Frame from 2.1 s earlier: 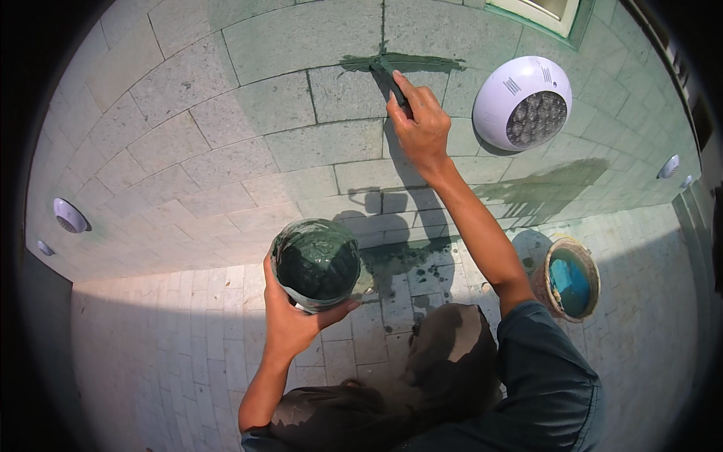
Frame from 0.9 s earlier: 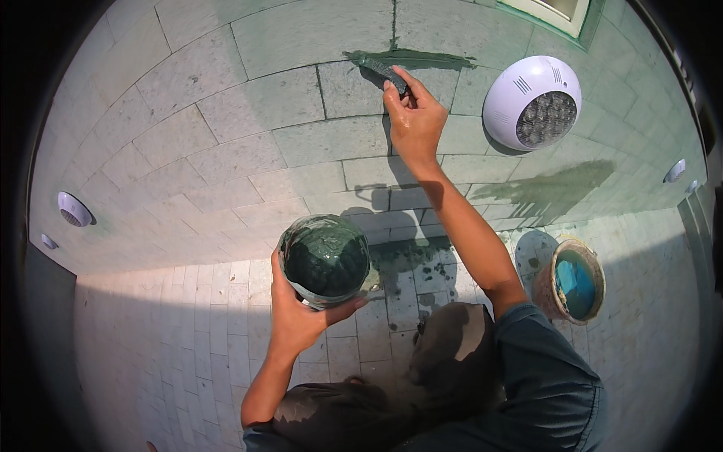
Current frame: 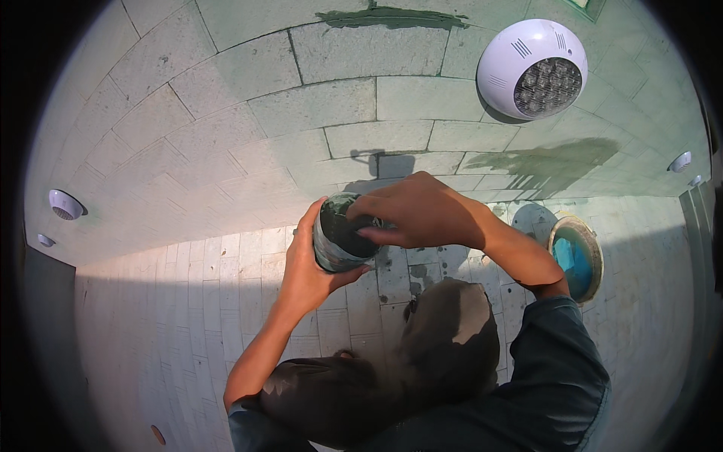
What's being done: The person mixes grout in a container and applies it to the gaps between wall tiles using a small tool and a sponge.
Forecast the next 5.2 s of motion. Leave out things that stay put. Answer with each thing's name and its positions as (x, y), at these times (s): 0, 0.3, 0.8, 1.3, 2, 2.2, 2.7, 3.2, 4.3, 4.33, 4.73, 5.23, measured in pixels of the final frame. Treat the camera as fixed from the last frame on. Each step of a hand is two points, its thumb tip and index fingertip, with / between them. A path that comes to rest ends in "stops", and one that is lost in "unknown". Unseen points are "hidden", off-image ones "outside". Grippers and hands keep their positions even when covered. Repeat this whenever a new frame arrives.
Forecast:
plastic cup of green grout: (341, 234) (341, 239) (330, 227) (319, 223) (307, 230) (307, 231) (308, 231) (310, 227) (311, 228) (310, 229) (287, 210) (187, 103)
small dark grout spreader: (366, 226) (364, 239) (353, 186) (376, 51) (345, 20) (375, 20) (330, 25) (436, 23) (413, 48) (397, 48) (304, 29) (334, 18)
left hand: (367, 269)/(323, 200) (365, 272)/(328, 200) (356, 262)/(298, 196) (351, 263)/(290, 195) (342, 279)/(274, 199) unknown
right hand: (369, 233)/(357, 216) (362, 250)/(359, 239) (374, 174)/(362, 170) (401, 70)/(393, 50) (380, 38)/(353, 20) (404, 40)/(382, 20) (364, 43)/(338, 24) (456, 52)/(446, 27) (438, 65)/(435, 45) (423, 65)/(417, 44) (331, 50)/(311, 33) (361, 38)/(348, 19)

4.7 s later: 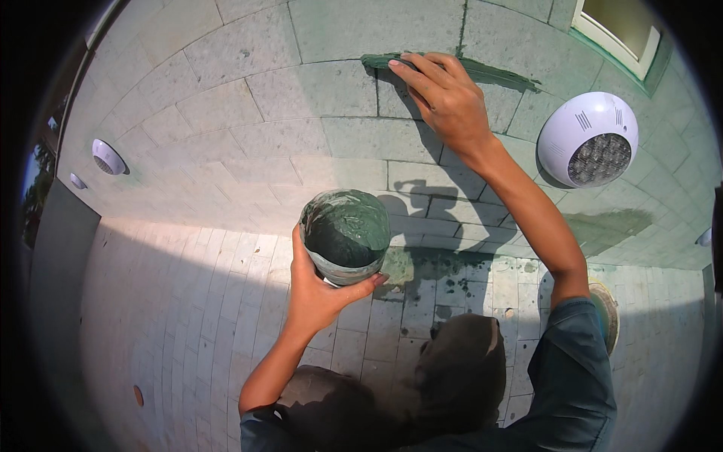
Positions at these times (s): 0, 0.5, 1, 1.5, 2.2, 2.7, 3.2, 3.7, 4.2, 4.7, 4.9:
plastic cup of green grout: (345, 235) (278, 115) (174, 149) (162, 163) (171, 156) (163, 158) (169, 157) (172, 157) (170, 159) (179, 159) (178, 160)
small dark grout spreader: (389, 62) (418, 58) (384, 57) (415, 58) (390, 58) (389, 58) (395, 69) (393, 37) (393, 109) (392, 126) (387, 137)
left hand: (383, 280)/(327, 216) (339, 171)/(274, 92) (197, 172)/(174, 127) (183, 182)/(164, 140) (194, 182)/(174, 133) (188, 188)/(167, 132) (192, 189)/(172, 132) (197, 190)/(179, 131) (194, 193)/(176, 132) (201, 194)/(181, 129) (203, 197)/(181, 129)
right hand: (410, 88)/(396, 68) (440, 83)/(432, 63) (413, 77)/(398, 57) (444, 82)/(416, 62) (422, 83)/(400, 63) (410, 87)/(397, 64) (407, 70)/(409, 63) (396, 42)/(402, 28) (402, 118)/(398, 103) (402, 149)/(395, 131) (396, 150)/(392, 130)

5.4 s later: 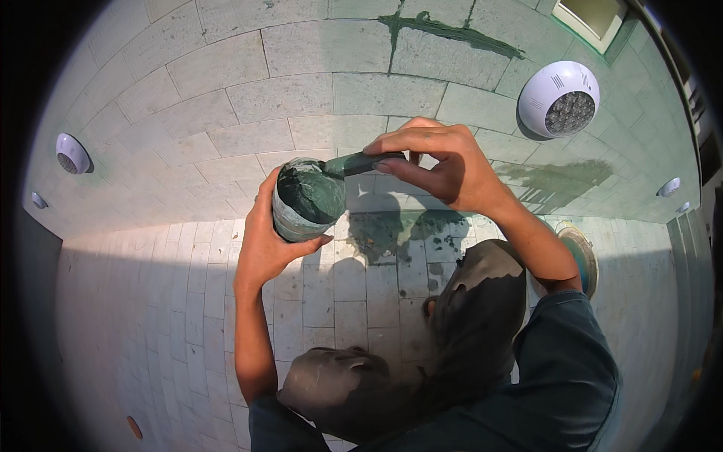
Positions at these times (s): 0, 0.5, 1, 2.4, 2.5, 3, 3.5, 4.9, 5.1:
plastic cup of green grout: (308, 200) (356, 239) (338, 232) (320, 238) (320, 238) (325, 239) (329, 239) stops
small dark grout spreader: (359, 163) (366, 187) (372, 207) (417, 108) (414, 105) (368, 75) (413, 79) (432, 83) (426, 85)
left hand: (332, 240)/(292, 164) (374, 271)/(348, 208) (360, 262)/(314, 205) (349, 268)/(302, 219) (348, 269)/(301, 219) (352, 269)/(303, 215) (356, 271)/(307, 213) (358, 276)/(311, 218) (360, 276)/(315, 219)
right hand: (390, 170)/(377, 149) (393, 245)/(387, 245) (390, 200)/(379, 193) (425, 122)/(421, 105) (423, 121)/(420, 101) (400, 93)/(374, 77) (436, 102)/(415, 82) (437, 89)/(440, 79) (425, 96)/(431, 84)

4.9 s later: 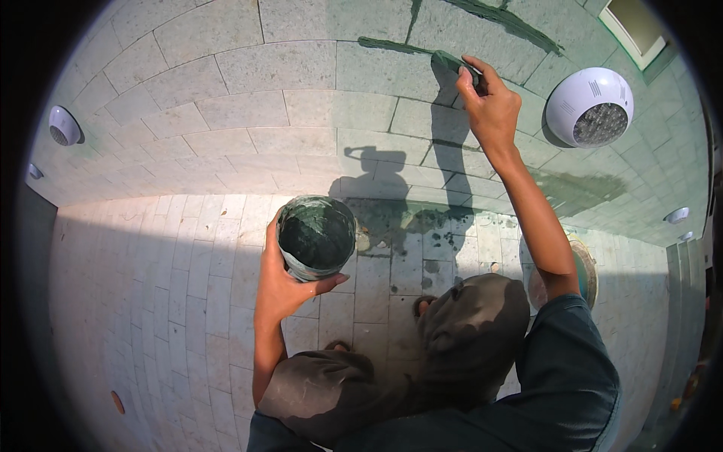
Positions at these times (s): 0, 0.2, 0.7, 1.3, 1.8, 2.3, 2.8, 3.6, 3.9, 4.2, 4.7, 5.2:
small dark grout spreader: (454, 64) (447, 66) (420, 59) (401, 73) (360, 40) (397, 48) (362, 39) (396, 47) (366, 120) (328, 233) (339, 195) (359, 41)
left hand: (345, 279)/(297, 208) (348, 279)/(301, 208) (342, 281)/(295, 214) (344, 282)/(296, 211) (347, 281)/(297, 205) (345, 281)/(296, 204) (349, 286)/(299, 204) (345, 288)/(291, 205) (342, 272)/(289, 200) (337, 270)/(303, 203) (333, 257)/(281, 200) (335, 256)/(279, 201)
right hand: (460, 72)/(465, 61) (445, 78)/(453, 65) (427, 70)/(432, 58) (391, 79)/(399, 66) (384, 65)/(367, 43) (425, 71)/(405, 48) (375, 36)/(363, 25) (424, 72)/(399, 52) (383, 135)/(368, 108) (347, 244)/(339, 228) (357, 182)/(339, 184) (383, 70)/(367, 45)

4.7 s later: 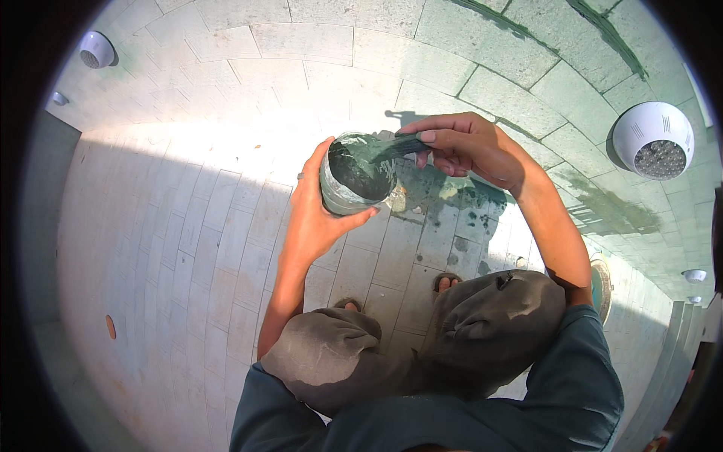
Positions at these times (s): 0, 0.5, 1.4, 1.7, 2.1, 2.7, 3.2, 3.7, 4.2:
small dark grout spreader: (401, 146) outside (435, 22) outside outside (436, 12) (477, 14) (485, 13) (488, 16)
left hand: (375, 211)/(332, 138) (378, 210)/(329, 139) (379, 220)/(328, 141) (379, 224)/(330, 142) (380, 225)/(329, 143) stops
right hand: (426, 137)/(403, 134) (471, 32)/(461, 2) (456, 55)/(446, 26) (466, 37)/(459, 7) (453, 39)/(448, 9) (454, 45)/(446, 18) (496, 50)/(488, 22) (504, 53)/(496, 22) (505, 57)/(497, 25)

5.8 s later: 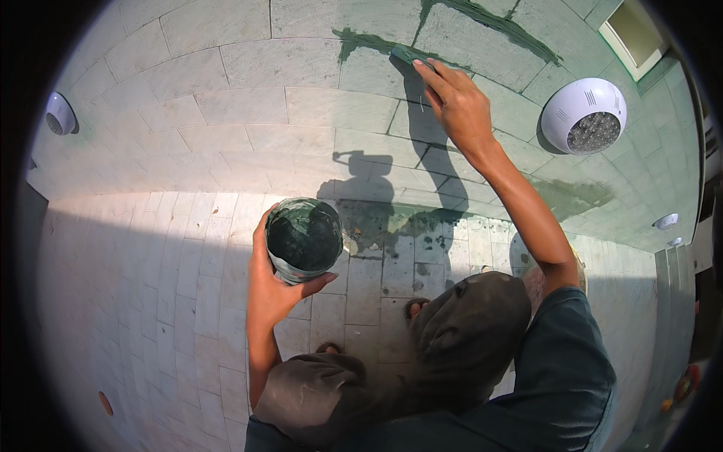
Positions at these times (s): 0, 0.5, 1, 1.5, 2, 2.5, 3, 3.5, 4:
plastic cup of green grout: (304, 240) (307, 242) (318, 254) (315, 254) (295, 246) (291, 247) (286, 248) stops
small dark grout spreader: (408, 58) (485, 112) (412, 170) (323, 248) (318, 230) (336, 108) (354, 73) (350, 83) (350, 88)
left hand: (333, 278)/(280, 209) (336, 279)/(284, 208) (336, 275)/(295, 224) (333, 277)/(285, 226) (321, 265)/(265, 225) (320, 267)/(261, 228) (315, 269)/(258, 230) stops
right hand: (429, 90)/(419, 64) (494, 129)/(490, 108) (345, 258)/(328, 246) (339, 235)/(328, 237) (336, 219)/(321, 219) (359, 126)/(346, 110) (376, 98)/(360, 77) (374, 105)/(359, 84) (372, 109)/(358, 88)

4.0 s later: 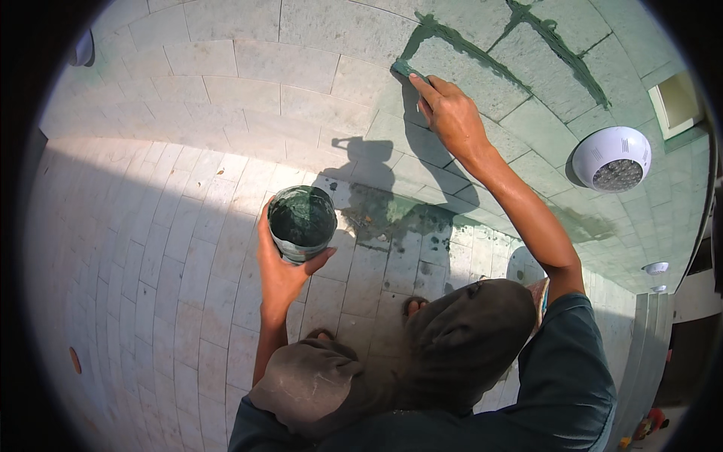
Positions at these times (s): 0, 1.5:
small dark grout spreader: (408, 72) (418, 54)
right hand: (424, 100)/(417, 75) (434, 80)/(429, 61)

